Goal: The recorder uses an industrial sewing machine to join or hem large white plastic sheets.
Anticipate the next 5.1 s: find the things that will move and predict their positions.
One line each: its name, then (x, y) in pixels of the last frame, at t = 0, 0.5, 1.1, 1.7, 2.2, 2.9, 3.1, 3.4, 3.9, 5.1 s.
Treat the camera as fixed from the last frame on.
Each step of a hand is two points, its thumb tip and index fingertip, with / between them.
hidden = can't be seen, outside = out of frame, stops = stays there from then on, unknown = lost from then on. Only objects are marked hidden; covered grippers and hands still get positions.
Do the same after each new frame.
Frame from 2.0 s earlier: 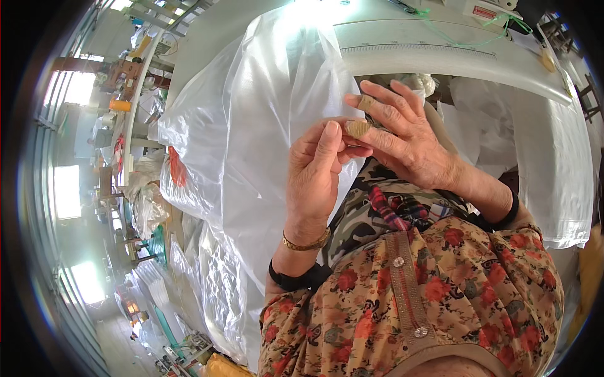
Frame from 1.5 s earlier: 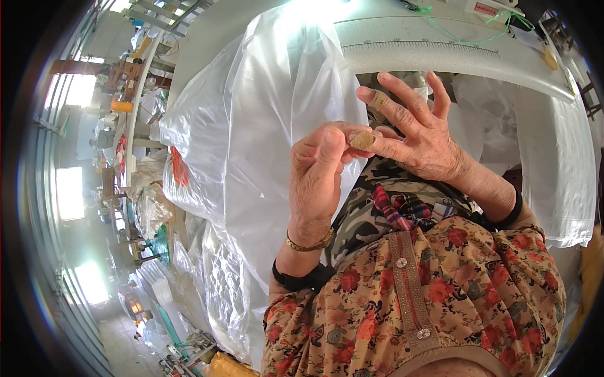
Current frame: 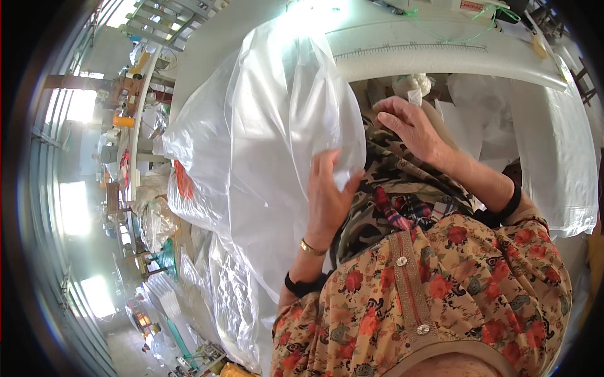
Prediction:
large white plastic sheet: (285, 156) (289, 157) (296, 153) (302, 143) (281, 143) (293, 147) (294, 143) (290, 144) (292, 146) (282, 152)
left hand: (357, 170)/(338, 153) (340, 229)/(340, 223) (327, 180)/(313, 175) (321, 209)/(320, 207) (269, 266)/(265, 265) (317, 180)/(317, 183) (292, 173)/(298, 178) (283, 164)/(286, 174) (329, 176)/(327, 184) (280, 169)/(280, 173)
right hand: (378, 122)/(375, 112) (346, 162)/(350, 133) (402, 138)/(407, 141) (347, 146)/(359, 139) (335, 194)/(327, 204) (346, 228)/(339, 219) (373, 102)/(374, 100) (350, 119)/(348, 124) (346, 208)/(355, 197) (391, 210)/(392, 202)

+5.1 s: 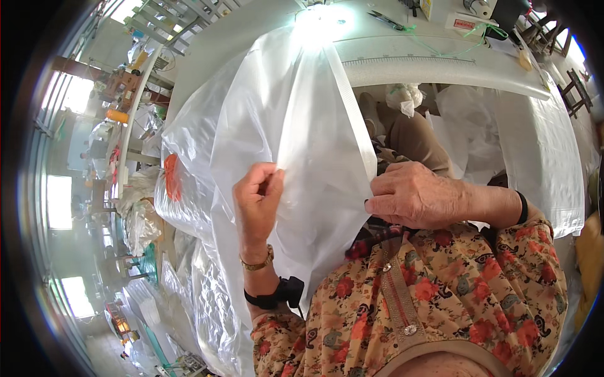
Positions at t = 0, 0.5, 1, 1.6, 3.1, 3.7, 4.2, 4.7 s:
large white plastic sheet: (283, 156) (280, 154) (259, 146) (258, 153) (286, 168) (290, 170) stops
left hand: (279, 173)/(278, 177) (334, 173)/(337, 177) (292, 165)/(285, 178) (331, 193)/(328, 194) (378, 167)/(369, 167) stops
right hand: (384, 214)/(386, 206) (351, 223)/(351, 216) (322, 120)/(324, 114) (309, 144)/(302, 140) (349, 23)/(348, 17) (340, 23)/(353, 22) (335, 16)/(351, 19) (340, 20)/(350, 19)

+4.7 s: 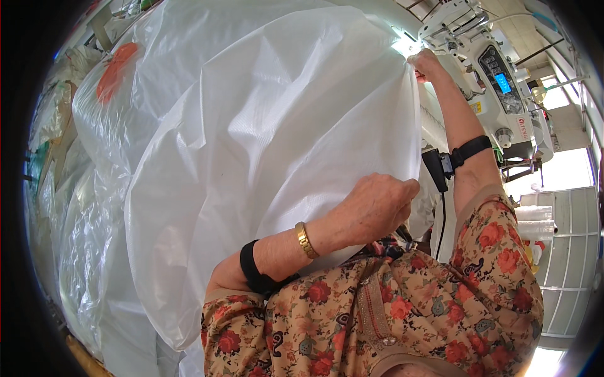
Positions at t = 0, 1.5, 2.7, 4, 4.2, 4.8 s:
large white plastic sheet: (272, 149) (277, 144) (288, 117) (289, 120) (291, 121) (307, 99)
left hand: (404, 203)/(399, 200) (400, 212)/(399, 209) (374, 195)/(372, 195) (385, 215)/(383, 217) (371, 215)/(370, 216) (353, 201)/(353, 201)
right hand: (403, 59)/(409, 64) (415, 67)/(412, 65) (394, 68)/(396, 68) (388, 82)/(383, 78) (387, 100)/(386, 93) (380, 86)/(379, 85)

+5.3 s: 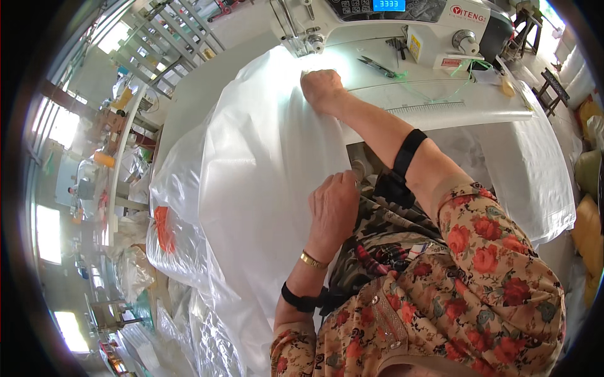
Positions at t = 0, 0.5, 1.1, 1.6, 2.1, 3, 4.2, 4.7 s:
large white plastic sheet: (264, 184) (276, 200) (277, 207) (277, 200) (279, 211) (276, 216) (276, 211) (276, 209)
left hand: (351, 184)/(348, 190) (339, 241)/(333, 234) (349, 242)/(336, 228) (350, 231)/(335, 218) (308, 250)/(306, 245) (314, 259)/(310, 251) (322, 242)/(321, 247) (318, 239)/(322, 246)
right hand: (313, 92)/(313, 86) (351, 191)/(361, 170) (345, 225)/(353, 190) (354, 213)/(355, 191) (377, 200)/(370, 195) (322, 276)/(323, 276) (332, 255)/(339, 243) (341, 264)/(341, 251)

